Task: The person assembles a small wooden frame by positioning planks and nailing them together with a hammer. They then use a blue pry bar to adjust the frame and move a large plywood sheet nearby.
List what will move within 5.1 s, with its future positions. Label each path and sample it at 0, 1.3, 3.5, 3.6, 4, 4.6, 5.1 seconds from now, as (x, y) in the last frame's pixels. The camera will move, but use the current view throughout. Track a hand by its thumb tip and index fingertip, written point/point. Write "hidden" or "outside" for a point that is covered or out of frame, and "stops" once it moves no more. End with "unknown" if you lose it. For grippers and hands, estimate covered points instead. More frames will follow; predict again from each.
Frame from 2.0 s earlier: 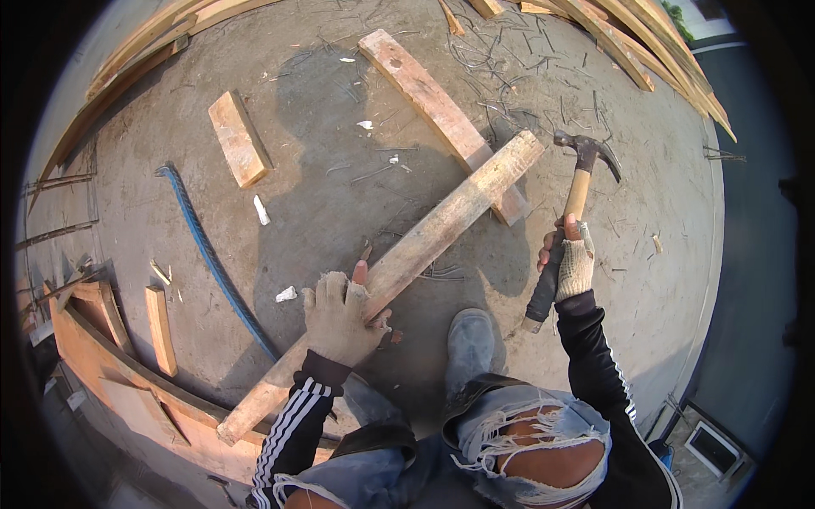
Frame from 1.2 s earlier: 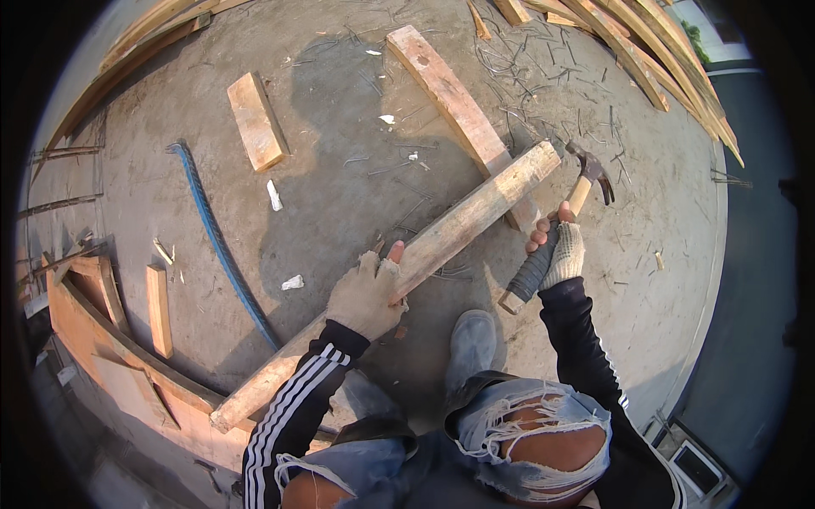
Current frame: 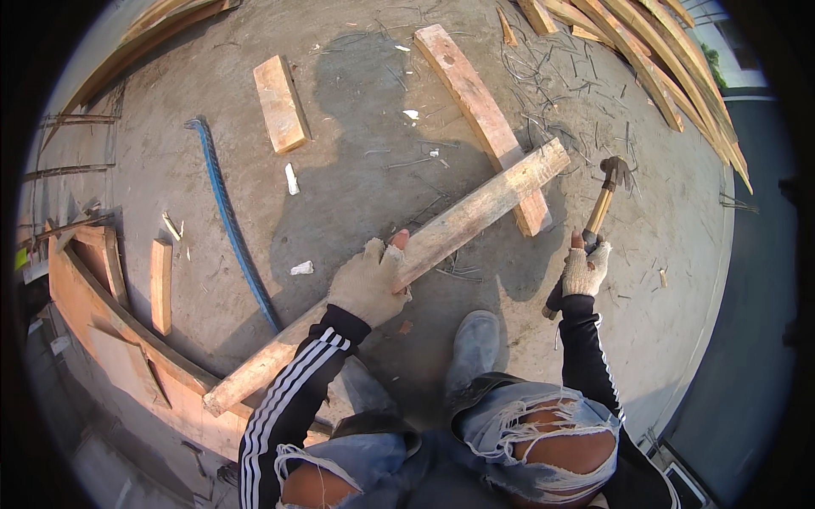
long weathered wooden plank: (410, 257) (433, 282) hidden (693, 172) (484, 156) (457, 213) (458, 223)
blue pry bar: (239, 248) (214, 261) (223, 308) (230, 309) (229, 323) (234, 304) (321, 260)
left hand: (402, 292)/(398, 233) (225, 252)/(215, 252) (245, 321)/(236, 320) (252, 324)/(243, 323) (249, 336)/(241, 333) (259, 333)/(250, 333) (322, 317)/(302, 305)
right hand: (575, 233)/(585, 239) (466, 286)/(438, 258) unknown

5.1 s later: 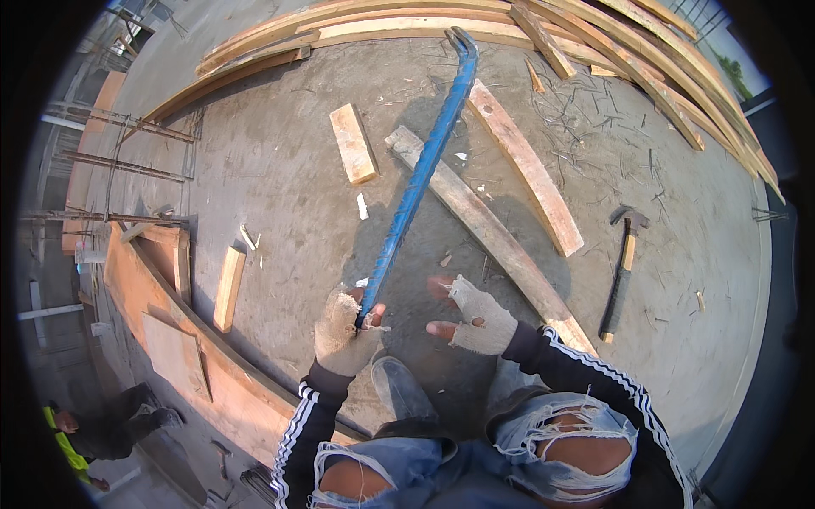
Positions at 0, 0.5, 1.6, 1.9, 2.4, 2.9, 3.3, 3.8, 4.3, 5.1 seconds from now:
long weathered wooden plank: (497, 242) (497, 242) (497, 242) (497, 242) (497, 242) (497, 242) (493, 225) (496, 225) (490, 233) (490, 236)
blue pry bar: (388, 248) (536, 114) (523, 140) (489, 125) (514, 209) (523, 221) (542, 209) (553, 195) (556, 172) (539, 243)
left hand: (382, 308)/(365, 297) (561, 68)/(542, 59) (507, 133)/(522, 134) (482, 119)/(498, 119) (517, 197)/(517, 208) (525, 214)/(506, 243) (508, 280)/(532, 254) (512, 277)/(533, 264) (510, 289)/(524, 272) (509, 295)/(525, 277)
right hand: (432, 331)/(435, 280) (518, 276)/(535, 277) (743, 115)/(714, 83) (704, 61)/(669, 32) (646, 315)/(661, 313) (616, 328)/(629, 325) (640, 303)/(653, 302) (674, 295)/(698, 299) (742, 238)/(766, 227) (631, 360)/(645, 365)

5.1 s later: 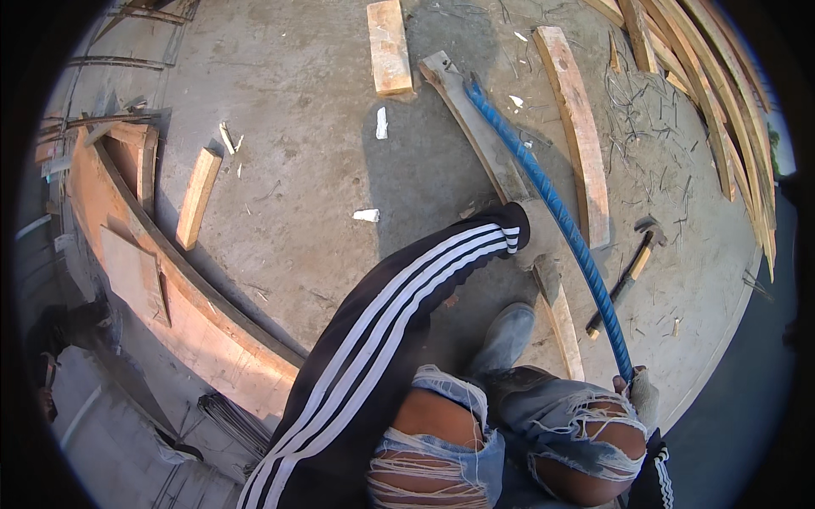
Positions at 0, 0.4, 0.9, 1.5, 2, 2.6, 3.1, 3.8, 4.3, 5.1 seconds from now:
long weathered wooden plank: (518, 197) (518, 197) (530, 209) stops
blue pry bar: (567, 223) (550, 226) (572, 219) (605, 212) (638, 181) (646, 163) (630, 205) (543, 205) (561, 246) (627, 188)
short wide wooden block: (388, 47) (388, 47) (388, 47) (368, 84) (450, 175) (470, 153) (480, 137) (480, 140) (548, 38) (500, 140)
left hand: (520, 266)/(541, 251) (518, 262)/(542, 246) (442, 161)/(446, 136) (360, 125)/(333, 98) (420, 211)/(417, 166) (442, 190)/(437, 144) (461, 178)/(441, 125) (462, 187)/(433, 139) (505, 75)/(481, 13) (475, 176)/(463, 130)
right hand: (619, 375)/(627, 382) (598, 355)/(599, 364) (636, 383)/(648, 387) (691, 381)/(703, 386) (744, 361)/(759, 372) unknown

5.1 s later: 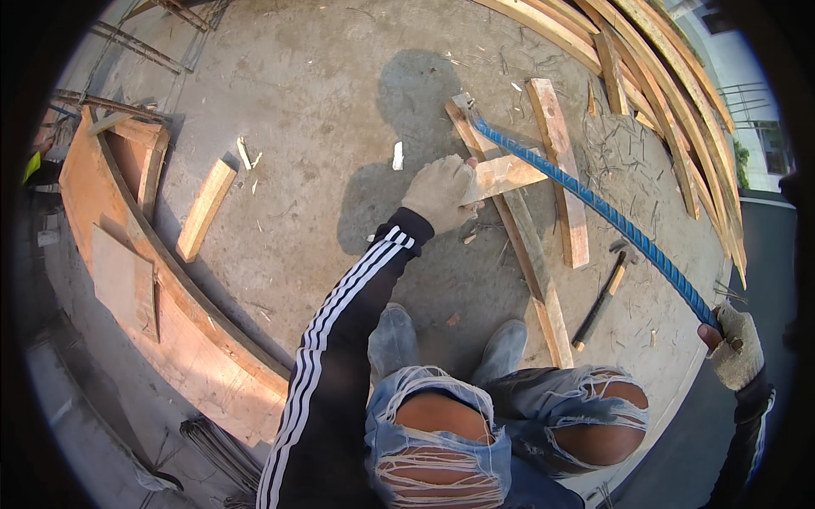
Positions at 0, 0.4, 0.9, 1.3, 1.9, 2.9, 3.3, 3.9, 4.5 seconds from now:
blue pry bar: (605, 210) (617, 170) (620, 193) (645, 193) (721, 197) (770, 166) (640, 177) (608, 185) hidden
short wide wooden block: (502, 176) (500, 174) (489, 147) (491, 148) (483, 152) (483, 152) (489, 155) (489, 162) (482, 156)
left hand: (479, 206)/(471, 166) (480, 204)/(471, 167) (466, 177)/(454, 135) (469, 181)/(450, 145) (508, 299)/(472, 256) (614, 215)/(610, 230) (474, 192)/(460, 149) (467, 194)/(457, 155) (608, 268)/(609, 281)
right hand: (704, 328)/(718, 329) (739, 283)/(749, 281) (724, 342)/(737, 307) unknown

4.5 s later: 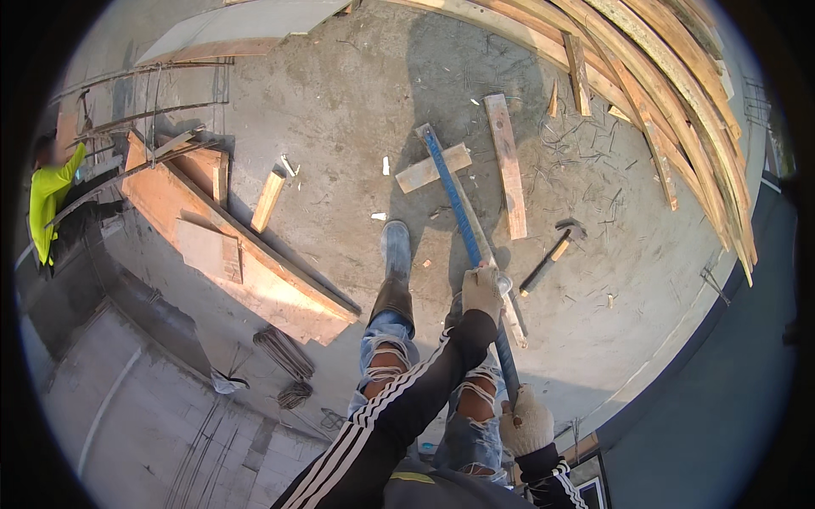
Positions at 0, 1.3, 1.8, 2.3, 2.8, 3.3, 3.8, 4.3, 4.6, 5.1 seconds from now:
long weathered wooden plank: (475, 229) (475, 229) (475, 229) (475, 229) (475, 229) (476, 229) (507, 224) (714, 484) outside (742, 233)
blue pry bar: (479, 261) (478, 254) (501, 269) (525, 283) (548, 217) (546, 211) stops
short wide wooden block: (432, 168) (432, 168) (432, 168) (432, 168) (433, 180) (413, 189) stops
left hand: (482, 262)/(492, 266) (483, 271)/(479, 270) (487, 280)/(489, 285) (498, 190)/(489, 178) (432, 203)/(448, 179) (378, 198)/(393, 183) (285, 302)/(280, 289) (229, 343)/(229, 330) (190, 275)/(205, 256) (100, 64)/(149, 52)
right hand: (507, 407)/(519, 399) (494, 351)/(498, 347) (494, 343)/(499, 342) (511, 398)/(516, 400) (538, 289)/(542, 292) (470, 256)/(488, 242) (519, 292)/(533, 282) (668, 449)/(677, 433) outside/(701, 481) (737, 298)/(714, 271)

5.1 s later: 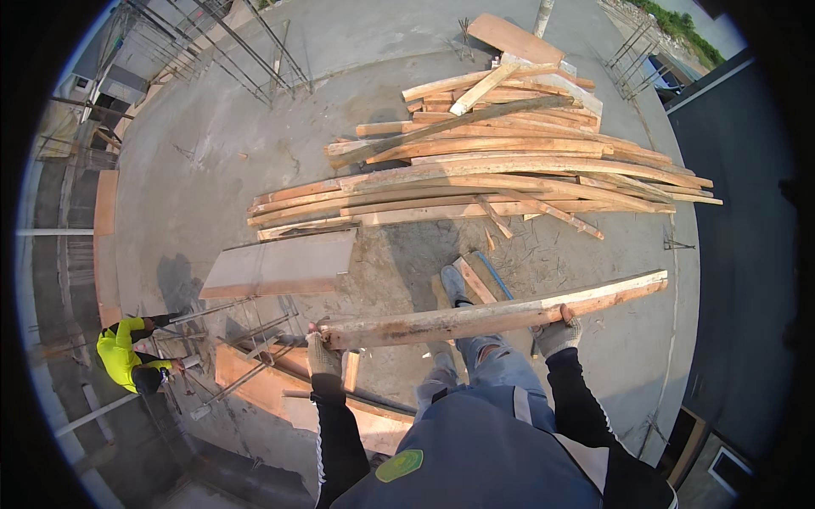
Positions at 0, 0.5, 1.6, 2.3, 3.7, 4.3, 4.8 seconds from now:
long weathered wooden plank: (503, 316) (483, 153) hidden hidden hidden hidden hidden
left hand: (304, 327)/(322, 320) (335, 188)/(343, 192) (445, 428)/(451, 427) (457, 450)/(462, 447) outside/(470, 508) (468, 506)/(467, 500) outside
right hand: (565, 307)/(557, 303) (564, 145)/(559, 147) (506, 238)/(505, 241) (383, 504)/(360, 507) (580, 453)/(582, 451) (592, 460)/(590, 456) (582, 423)/(580, 420)

